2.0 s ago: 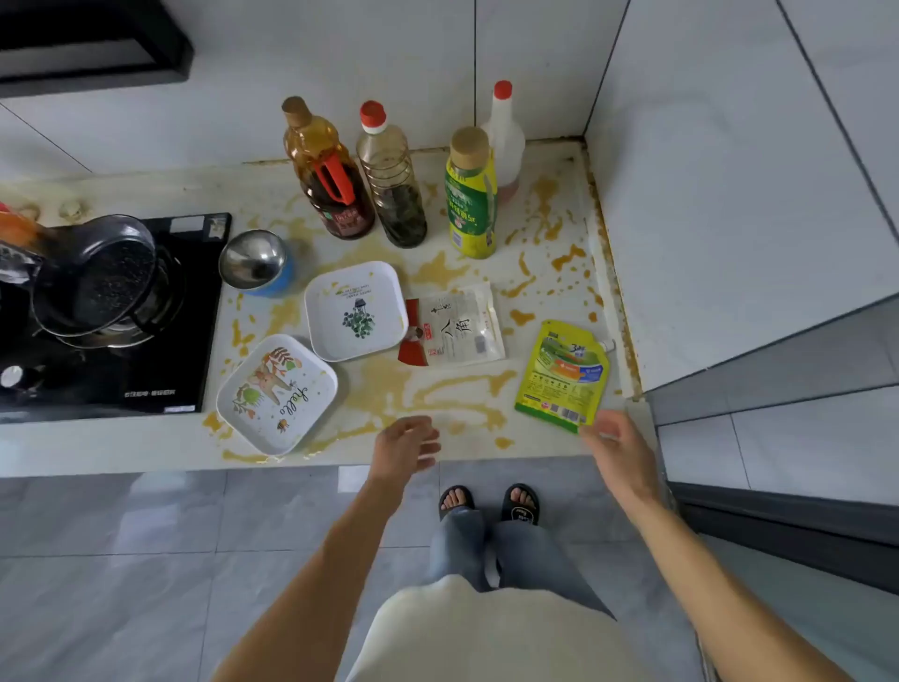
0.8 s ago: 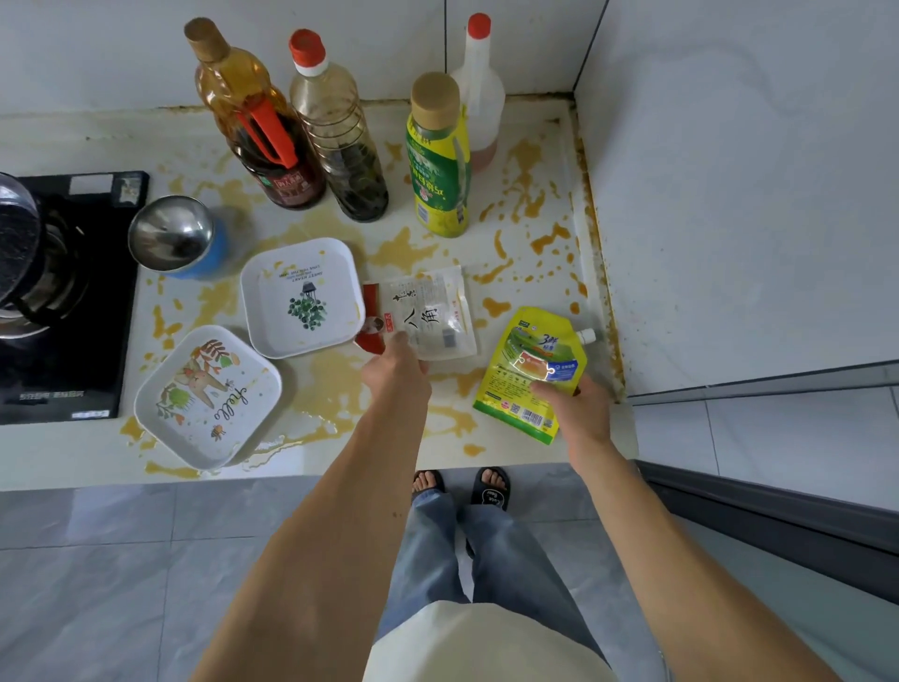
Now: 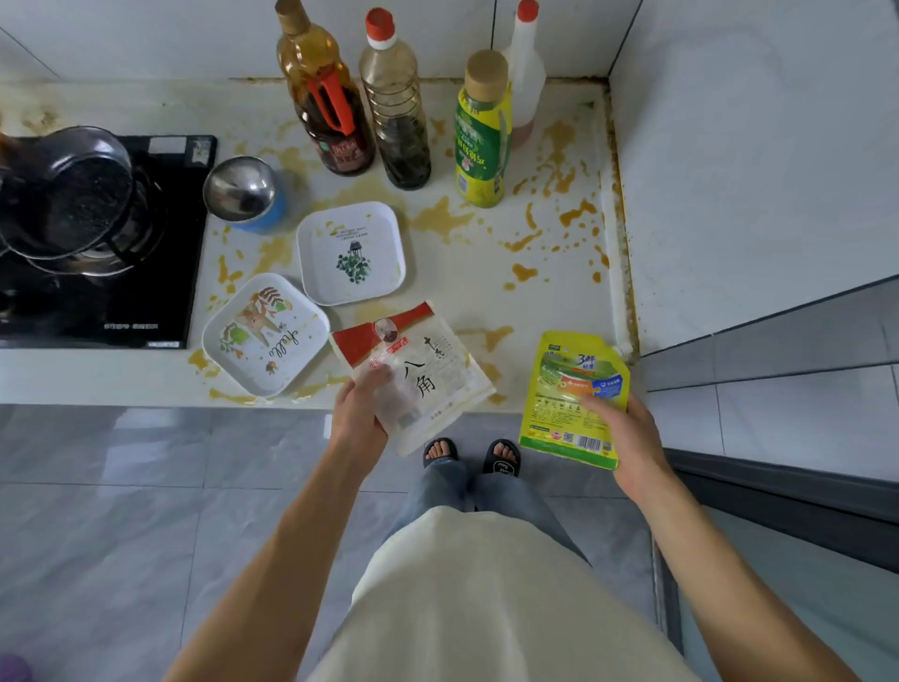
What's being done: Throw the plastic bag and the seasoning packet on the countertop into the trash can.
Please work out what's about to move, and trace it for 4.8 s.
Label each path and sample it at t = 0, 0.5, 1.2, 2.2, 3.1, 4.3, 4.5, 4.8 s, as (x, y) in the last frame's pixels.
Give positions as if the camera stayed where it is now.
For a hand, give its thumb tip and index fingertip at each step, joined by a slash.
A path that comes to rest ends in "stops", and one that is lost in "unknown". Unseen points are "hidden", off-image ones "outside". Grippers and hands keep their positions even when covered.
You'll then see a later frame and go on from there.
white and red plastic spice bag: (416, 377) (349, 474) outside outside outside outside outside outside
yellow-green spouted seasoning pouch: (576, 398) (517, 440) (331, 502) (65, 573) outside outside outside outside
left hand: (394, 375)/(396, 370) (337, 480)/(338, 461) outside outside outside outside outside outside
right hand: (577, 397)/(582, 383) (512, 433)/(517, 424) (313, 521)/(314, 512) (16, 612)/(25, 598) outside outside outside outside

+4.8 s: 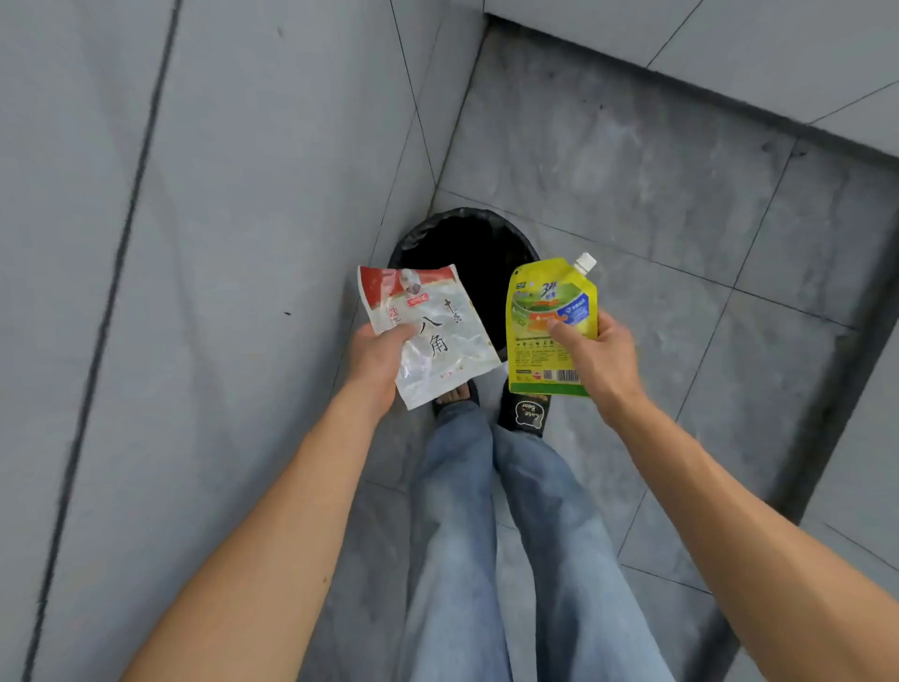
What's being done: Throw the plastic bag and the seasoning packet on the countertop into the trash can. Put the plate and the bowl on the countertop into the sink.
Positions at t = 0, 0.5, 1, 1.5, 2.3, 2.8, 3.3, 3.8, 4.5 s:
white and red plastic spice bag: (428, 332) (455, 287) (458, 294) (458, 294) (458, 294) (458, 294) hidden hidden hidden
yellow-green spouted seasoning pouch: (551, 326) (488, 293) (486, 296) (486, 296) (486, 296) (486, 296) hidden hidden hidden
left hand: (415, 334)/(415, 322) (447, 287)/(454, 279) (448, 343)/(453, 340) (393, 568)/(406, 552) (380, 624)/(393, 616) outside outside outside outside
right hand: (548, 322)/(549, 319) (489, 291)/(488, 293) (518, 342)/(509, 332) (744, 577)/(710, 550) outside outside outside outside outside

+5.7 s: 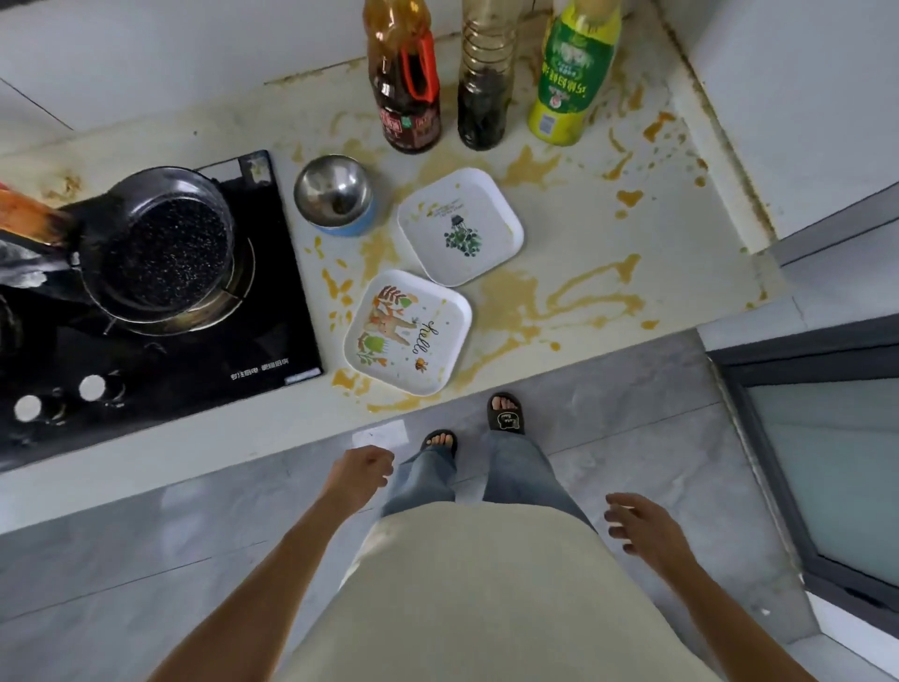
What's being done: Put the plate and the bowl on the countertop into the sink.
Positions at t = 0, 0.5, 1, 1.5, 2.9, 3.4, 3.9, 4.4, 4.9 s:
white square plate with hello animal print: (407, 332) (407, 332) (409, 333) (407, 331) (458, 275) (499, 277) (519, 278) (525, 292) (482, 347)
white square plate with green plant print: (461, 226) (461, 226) (461, 229) (465, 225) (466, 279) hidden hidden hidden hidden
steel bowl with blue exterior: (334, 194) (334, 194) (334, 194) (334, 194) (334, 194) (334, 194) (335, 198) (364, 331) (390, 523)
left hand: (382, 460)/(396, 471) (392, 457)/(404, 454) (378, 375)/(376, 381) (384, 372)/(378, 373) (402, 287)/(399, 277) (327, 225)/(333, 233) (343, 229)/(340, 230) (361, 359)/(358, 351) (402, 554)/(401, 537)
right hand: (619, 512)/(608, 508) (559, 293)/(552, 295) (498, 203)/(513, 207) (506, 189)/(515, 205) (497, 254)/(492, 262) (542, 256)/(529, 249) (563, 268)/(551, 259) (564, 286)/(555, 275) (514, 324)/(502, 332)

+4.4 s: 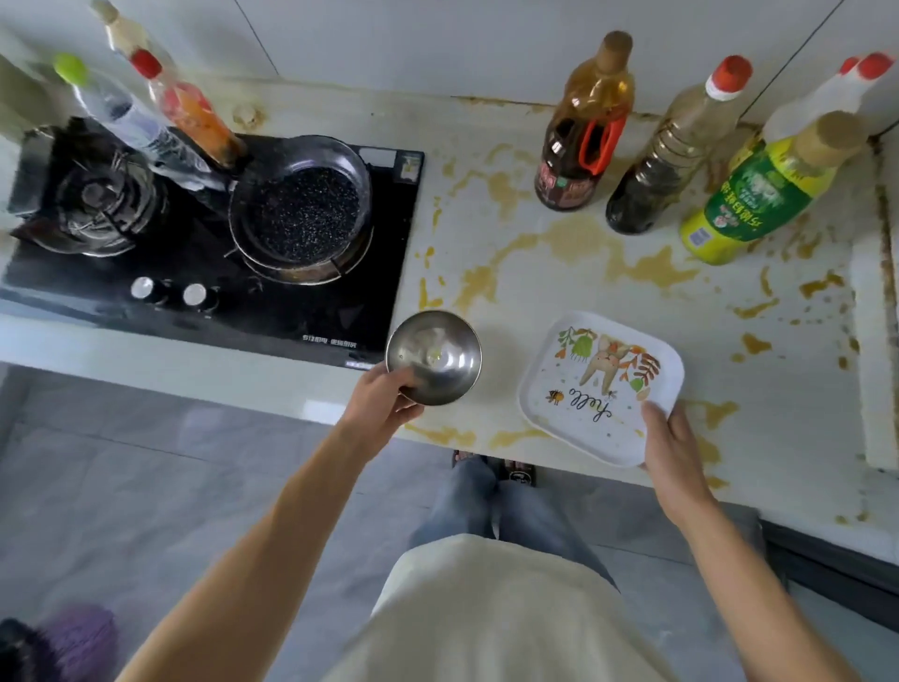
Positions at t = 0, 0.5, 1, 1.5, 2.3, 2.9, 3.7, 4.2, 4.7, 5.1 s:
white square plate with hello animal print: (601, 388) (534, 420) (343, 491) (278, 510) outside outside outside outside outside outside
steel bowl with blue exterior: (433, 357) (373, 542) outside outside outside outside outside outside outside outside
left hand: (419, 381)/(420, 372) (370, 576)/(377, 558) outside outside outside outside outside outside outside outside
right hand: (645, 405)/(640, 388) (576, 418)/(561, 418) (362, 476)/(353, 469) (278, 503)/(276, 496) outside outside outside outside outside outside

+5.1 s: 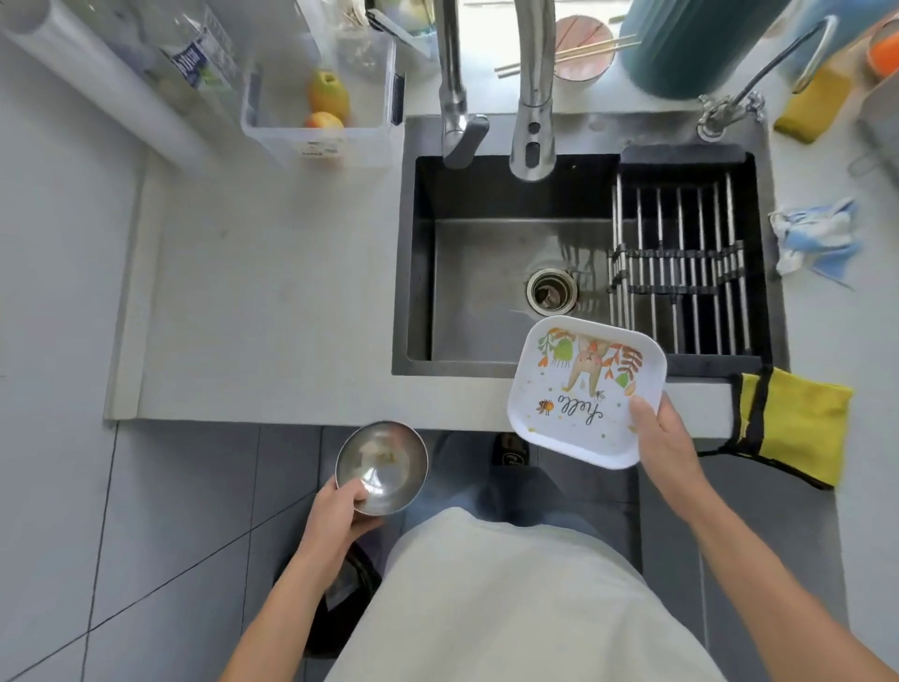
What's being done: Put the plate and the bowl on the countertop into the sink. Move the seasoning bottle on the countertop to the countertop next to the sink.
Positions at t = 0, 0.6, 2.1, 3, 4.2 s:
white square plate with hello animal print: (586, 391) (558, 299) (548, 303) (548, 303) hidden
steel bowl with blue exterior: (381, 468) (462, 277) (475, 285) (475, 285) hidden
left hand: (363, 498)/(372, 484) (445, 302)/(446, 295) (468, 310)/(475, 311) (464, 422)/(464, 433) outside
right hand: (636, 400)/(622, 383) (602, 303)/(593, 300) (583, 316)/(574, 309) (606, 584)/(591, 579) outside

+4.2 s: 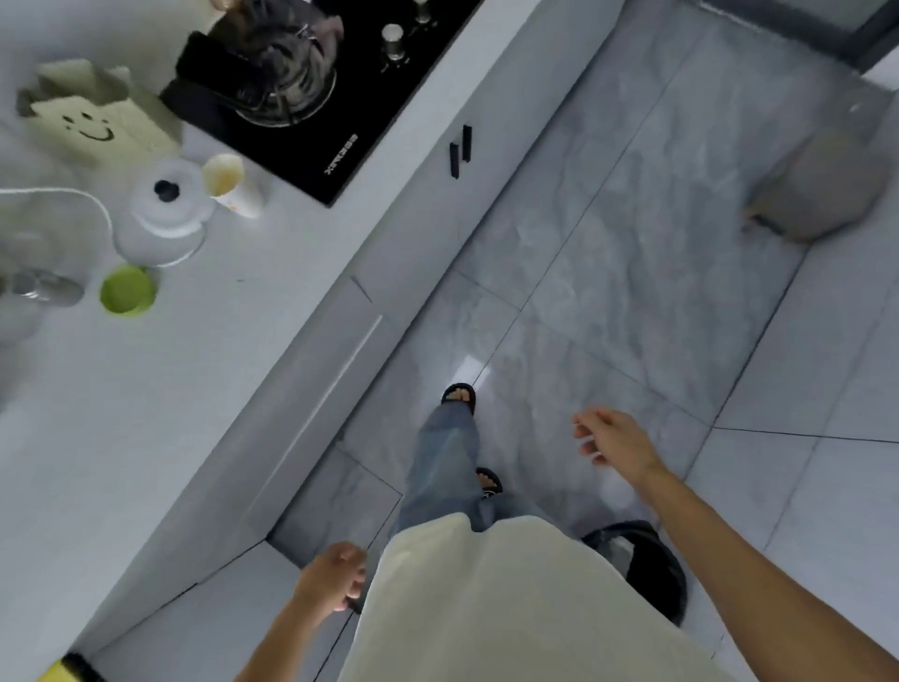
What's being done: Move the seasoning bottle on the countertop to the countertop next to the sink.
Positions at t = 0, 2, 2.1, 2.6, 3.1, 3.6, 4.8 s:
left hand: (354, 569)/(357, 574) outside/(643, 18) outside outside outside outside outside
right hand: (583, 417)/(575, 425) (811, 125)/(800, 139) (828, 108)/(818, 121) outside outside outside outside

